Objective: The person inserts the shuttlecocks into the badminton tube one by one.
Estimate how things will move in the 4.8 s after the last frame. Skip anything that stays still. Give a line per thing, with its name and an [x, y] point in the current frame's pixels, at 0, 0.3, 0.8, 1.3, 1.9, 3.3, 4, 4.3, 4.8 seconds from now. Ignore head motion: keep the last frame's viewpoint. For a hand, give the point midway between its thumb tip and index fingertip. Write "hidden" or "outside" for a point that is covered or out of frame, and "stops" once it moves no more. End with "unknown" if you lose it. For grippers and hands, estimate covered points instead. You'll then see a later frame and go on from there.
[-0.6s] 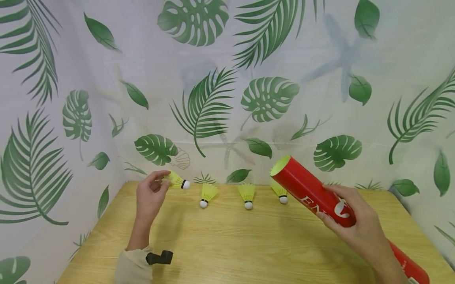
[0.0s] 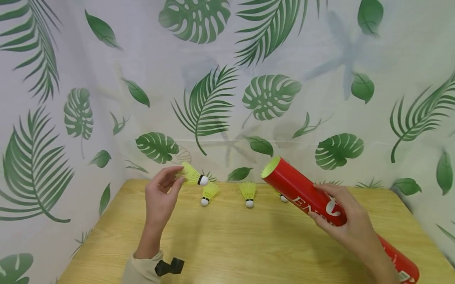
yellow shuttlecock: [195, 176] [205, 175] [229, 168] [258, 168] [266, 164] hidden hidden hidden hidden
left hand: [194, 171] [204, 171] [225, 163] [255, 163] [269, 168] [227, 172] [217, 182] [215, 186] [215, 187]

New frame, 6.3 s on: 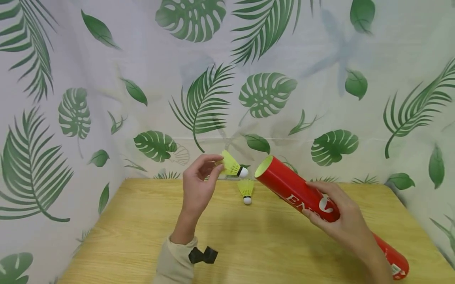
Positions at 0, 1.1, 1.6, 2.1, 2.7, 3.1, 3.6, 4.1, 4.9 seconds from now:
red badminton tube: [327, 209] [324, 210] [322, 211] [322, 211] [330, 209] [336, 209] [334, 210] stops
yellow shuttlecock: [234, 166] [259, 167] [260, 167] [261, 167] hidden hidden hidden hidden hidden
yellow shuttlecock: [246, 191] [246, 191] [246, 191] [246, 191] [246, 191] [246, 191] [246, 191] [246, 192] [238, 178]
left hand: [231, 161] [261, 169] [262, 172] [264, 173] [257, 171] [253, 173] [250, 177] [248, 184] [238, 171]

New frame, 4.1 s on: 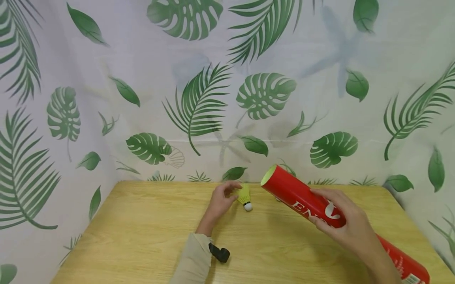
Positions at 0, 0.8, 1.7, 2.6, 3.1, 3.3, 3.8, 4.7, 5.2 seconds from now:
red badminton tube: [333, 215] [333, 215] [327, 216] [319, 216] [319, 216] [318, 215] [312, 217] [334, 214] [345, 212]
yellow shuttlecock: [245, 196] [236, 184] [237, 177] [251, 179] [254, 175] [254, 174] [254, 172] hidden hidden
left hand: [246, 187] [236, 174] [231, 167] [247, 171] [253, 175] [253, 175] [254, 175] [256, 174] [264, 173]
right hand: [310, 198] [310, 198] [304, 199] [297, 200] [297, 198] [296, 198] [293, 198] [312, 195] [323, 192]

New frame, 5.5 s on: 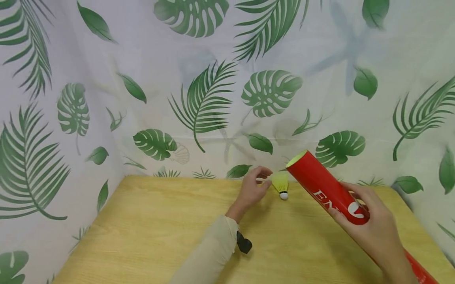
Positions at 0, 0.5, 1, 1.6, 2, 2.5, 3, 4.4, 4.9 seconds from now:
red badminton tube: [356, 212] [362, 214] [362, 212] [358, 212] [353, 213] [335, 215] [316, 216] [308, 218] [307, 218]
yellow shuttlecock: [282, 186] [285, 190] [281, 194] [264, 197] [242, 189] [210, 173] [215, 171] [243, 175] [241, 181]
left hand: [275, 174] [281, 179] [277, 184] [261, 186] [240, 180] [211, 169] [213, 167] [248, 179] [251, 178]
right hand: [334, 191] [340, 191] [338, 191] [335, 191] [330, 191] [313, 195] [294, 199] [288, 202] [287, 203]

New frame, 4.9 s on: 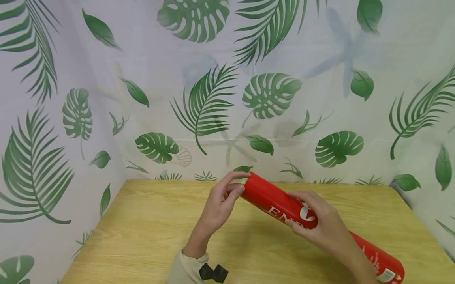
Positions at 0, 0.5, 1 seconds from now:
red badminton tube: [309, 217] [298, 220] [290, 226]
left hand: [253, 178] [231, 184] [206, 184]
right hand: [289, 202] [279, 206] [271, 211]

